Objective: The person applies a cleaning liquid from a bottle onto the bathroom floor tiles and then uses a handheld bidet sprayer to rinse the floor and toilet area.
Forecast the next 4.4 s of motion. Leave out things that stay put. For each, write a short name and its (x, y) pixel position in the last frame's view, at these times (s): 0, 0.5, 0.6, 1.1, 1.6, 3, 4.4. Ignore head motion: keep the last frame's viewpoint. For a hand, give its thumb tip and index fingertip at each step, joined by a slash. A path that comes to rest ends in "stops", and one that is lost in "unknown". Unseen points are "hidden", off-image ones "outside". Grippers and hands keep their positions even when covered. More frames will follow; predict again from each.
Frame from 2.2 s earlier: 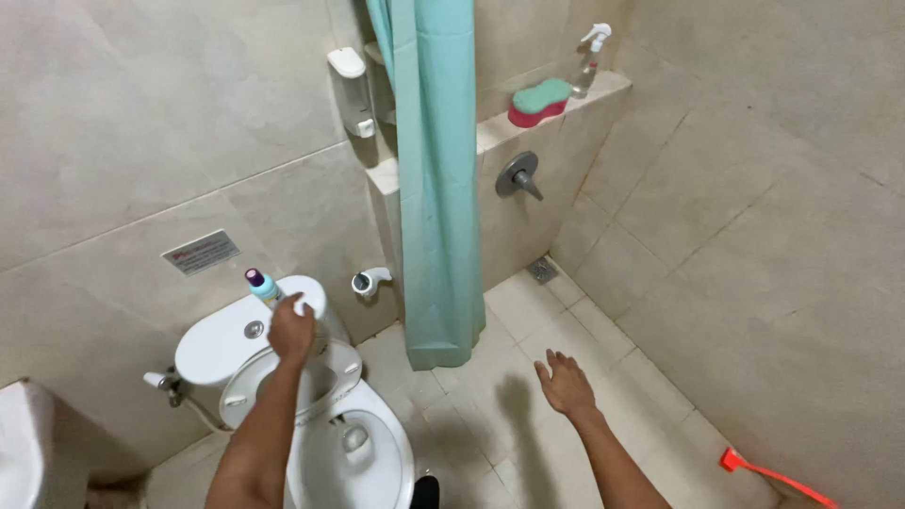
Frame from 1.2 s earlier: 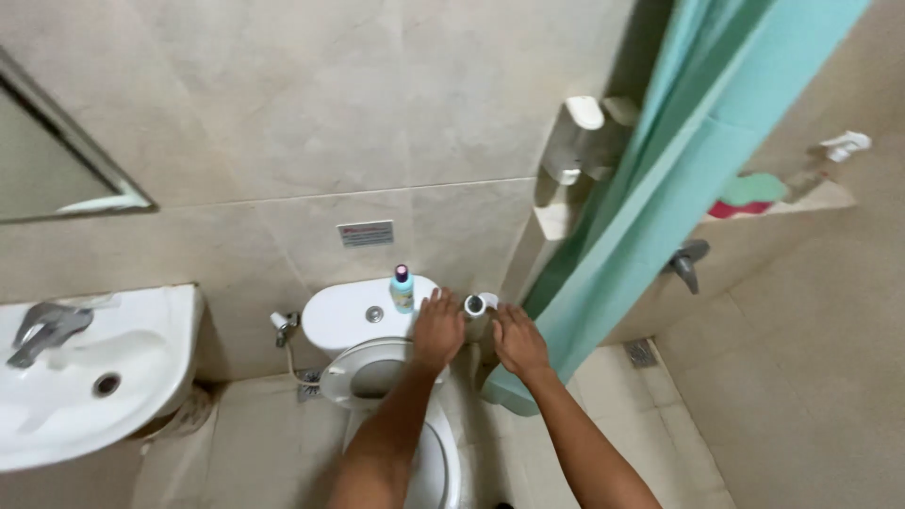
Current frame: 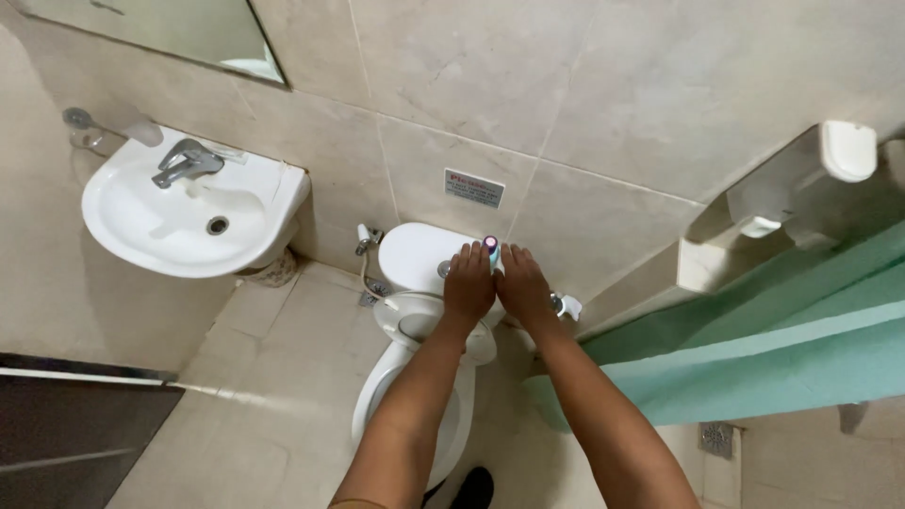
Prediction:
left hand: (496, 271)/(484, 245) (488, 257)/(483, 231) (487, 255)/(484, 232) (489, 261)/(484, 237) (484, 258)/(479, 244) (485, 264)/(496, 244) (487, 266)/(497, 243)
right hand: (498, 272)/(505, 246) (488, 257)/(498, 231) (488, 256)/(499, 229) (492, 258)/(499, 228) (483, 256)/(484, 234) (480, 267)/(487, 251) (483, 273)/(489, 253)

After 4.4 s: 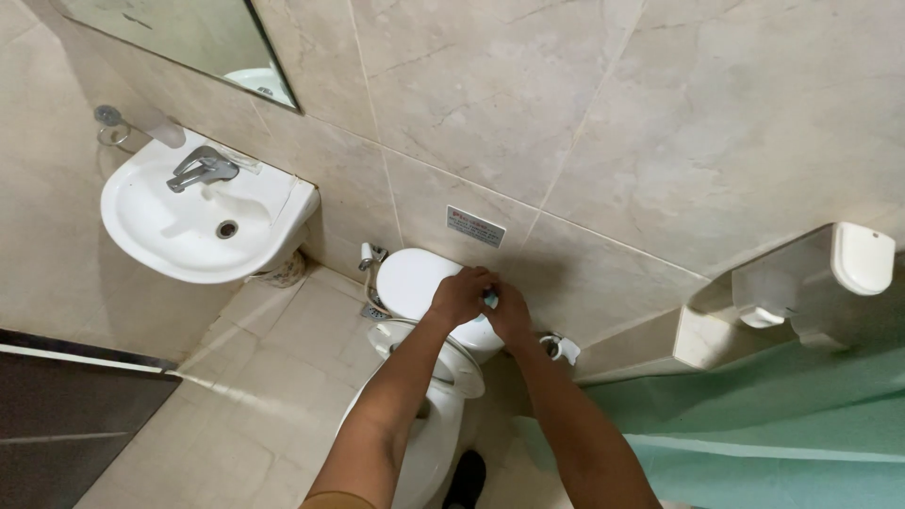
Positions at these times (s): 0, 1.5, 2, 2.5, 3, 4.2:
purple bottle cap: hidden (491, 288) (488, 290) (488, 290) (487, 291) (440, 297)
left hand: (482, 299)/(495, 277) (485, 301)/(496, 279) (487, 299)/(495, 278) (482, 293)/(496, 282) (481, 298)/(494, 283) (443, 302)/(440, 294)

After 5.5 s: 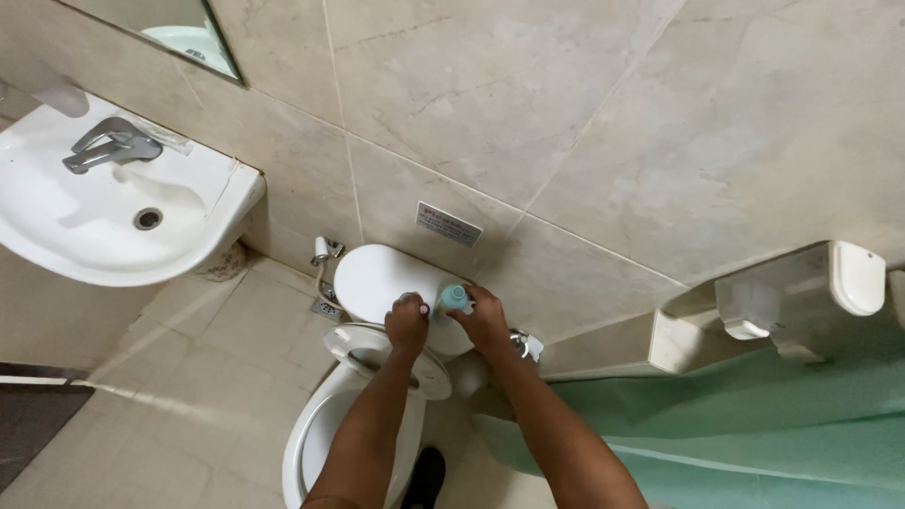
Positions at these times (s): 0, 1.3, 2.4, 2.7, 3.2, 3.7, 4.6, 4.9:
light blue cleaner bottle: (452, 301) (512, 375) outside outside outside outside outside outside
left hand: (420, 309)/(418, 303) (506, 380)/(516, 351) outside outside outside outside outside outside
right hand: (446, 313)/(459, 287) (504, 383)/(525, 357) outside outside outside outside outside outside

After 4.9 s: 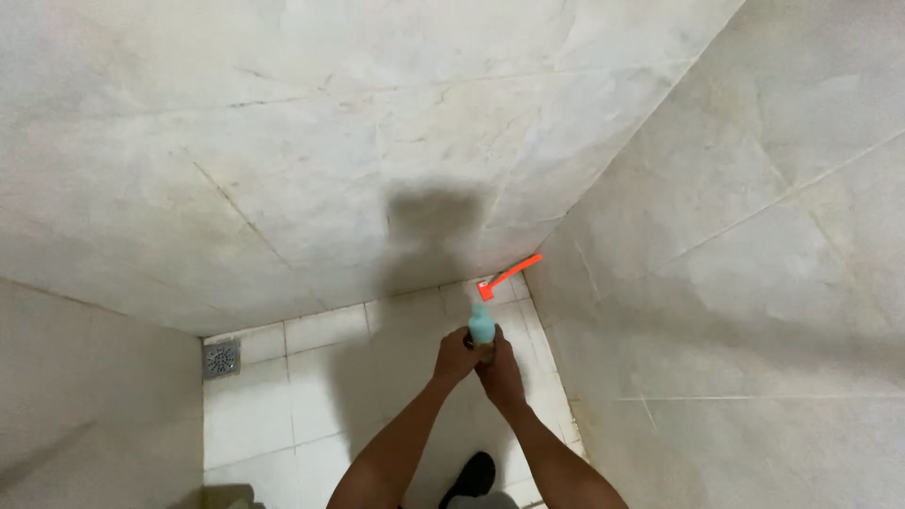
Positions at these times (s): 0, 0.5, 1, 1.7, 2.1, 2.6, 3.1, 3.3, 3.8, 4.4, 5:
light blue cleaner bottle: (482, 336) (469, 318) (470, 318) (467, 320) (459, 319) (462, 322) (466, 325) (461, 328) (451, 335) (465, 335) (467, 342)
left hand: (494, 349)/(479, 334) (470, 322)/(456, 300) (473, 324)/(459, 303) (469, 330)/(461, 314) (461, 324)/(454, 314) (464, 326)/(458, 319) (468, 330)/(463, 324) (462, 331)/(456, 326) (452, 337)/(447, 331) (466, 334)/(461, 331) (466, 342)/(461, 337)
right hand: (472, 353)/(494, 319) (465, 330)/(480, 314) (460, 330)/(481, 314) (464, 329)/(478, 315) (456, 326)/(467, 313) (458, 332)/(471, 316) (462, 333)/(473, 324) (455, 335)/(468, 322) (446, 340)/(457, 333) (458, 340)/(470, 333) (458, 346)/(472, 340)

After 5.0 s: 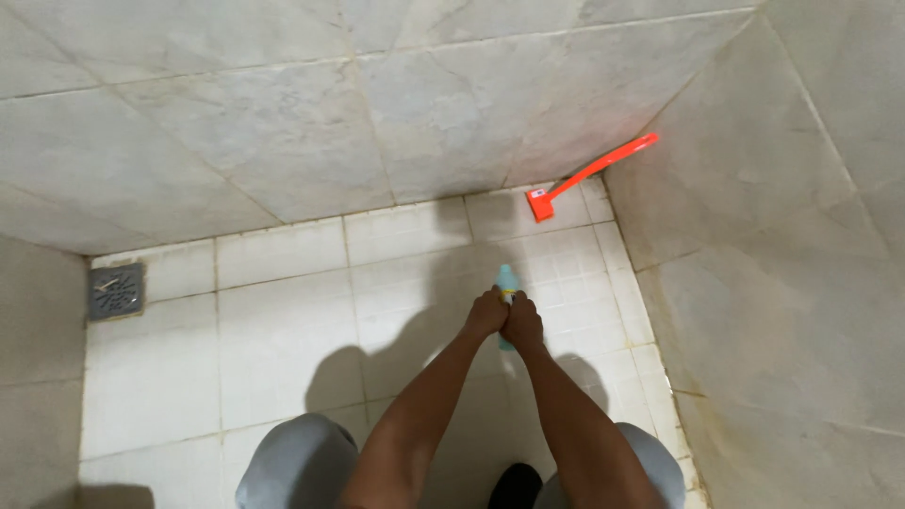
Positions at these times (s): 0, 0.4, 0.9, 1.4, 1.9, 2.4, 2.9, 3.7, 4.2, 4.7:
light blue cleaner bottle: (508, 303) (491, 311) (485, 315) (460, 318) (439, 313) (462, 304) (459, 308) (454, 312) (462, 309) (482, 312)
left hand: (506, 302)/(497, 293) (495, 310)/(483, 304) (488, 317)/(476, 309) (466, 318)/(450, 308) (446, 313)/(431, 308) (463, 301)/(451, 300) (464, 306)/(452, 303) (461, 314)/(449, 309) (467, 309)/(455, 304) (487, 310)/(476, 312)
right hand: (497, 312)/(515, 299) (483, 322)/(499, 308) (476, 327)/(491, 311) (456, 328)/(466, 314) (436, 328)/(446, 306) (457, 319)/(467, 297) (453, 320)/(464, 303) (449, 326)/(459, 311) (456, 321)/(466, 306) (476, 325)/(489, 309)

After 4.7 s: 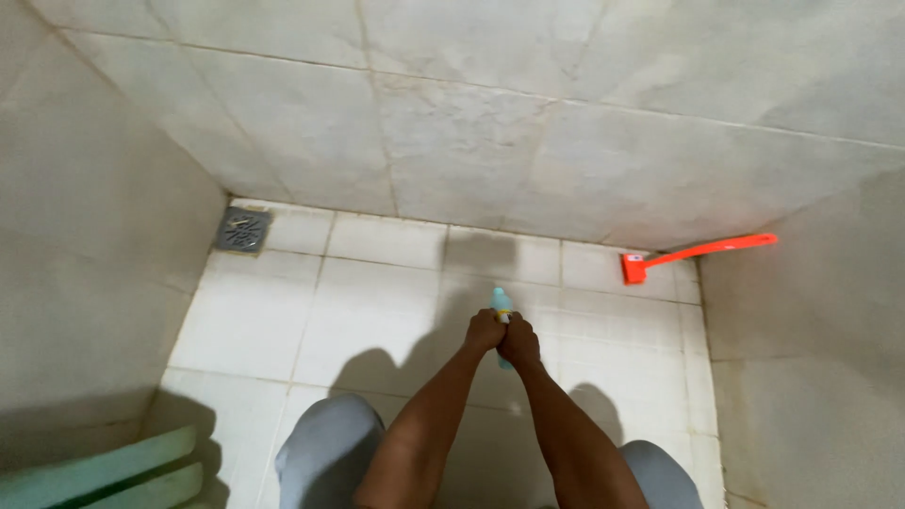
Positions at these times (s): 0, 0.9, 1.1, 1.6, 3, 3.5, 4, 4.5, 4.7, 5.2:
light blue cleaner bottle: (503, 322) (509, 329) (504, 331) (516, 321) (516, 348) (529, 348) (529, 348) (514, 349) (508, 349) (515, 330)
left hand: (509, 321)/(498, 322) (514, 333)/(503, 327) (511, 335)/(500, 326) (518, 326)/(510, 320) (521, 355)/(507, 345) (532, 354)/(521, 345) (533, 353)/(524, 345) (517, 355)/(507, 348) (511, 357)/(501, 344) (518, 342)/(505, 312)
right hand: (497, 334)/(511, 320) (504, 336)/(516, 323) (501, 337)/(516, 324) (506, 328)/(523, 319) (511, 356)/(525, 341) (521, 357)/(535, 348) (519, 359)/(535, 350) (506, 359)/(520, 350) (499, 359)/(514, 351) (507, 340)/(526, 322)

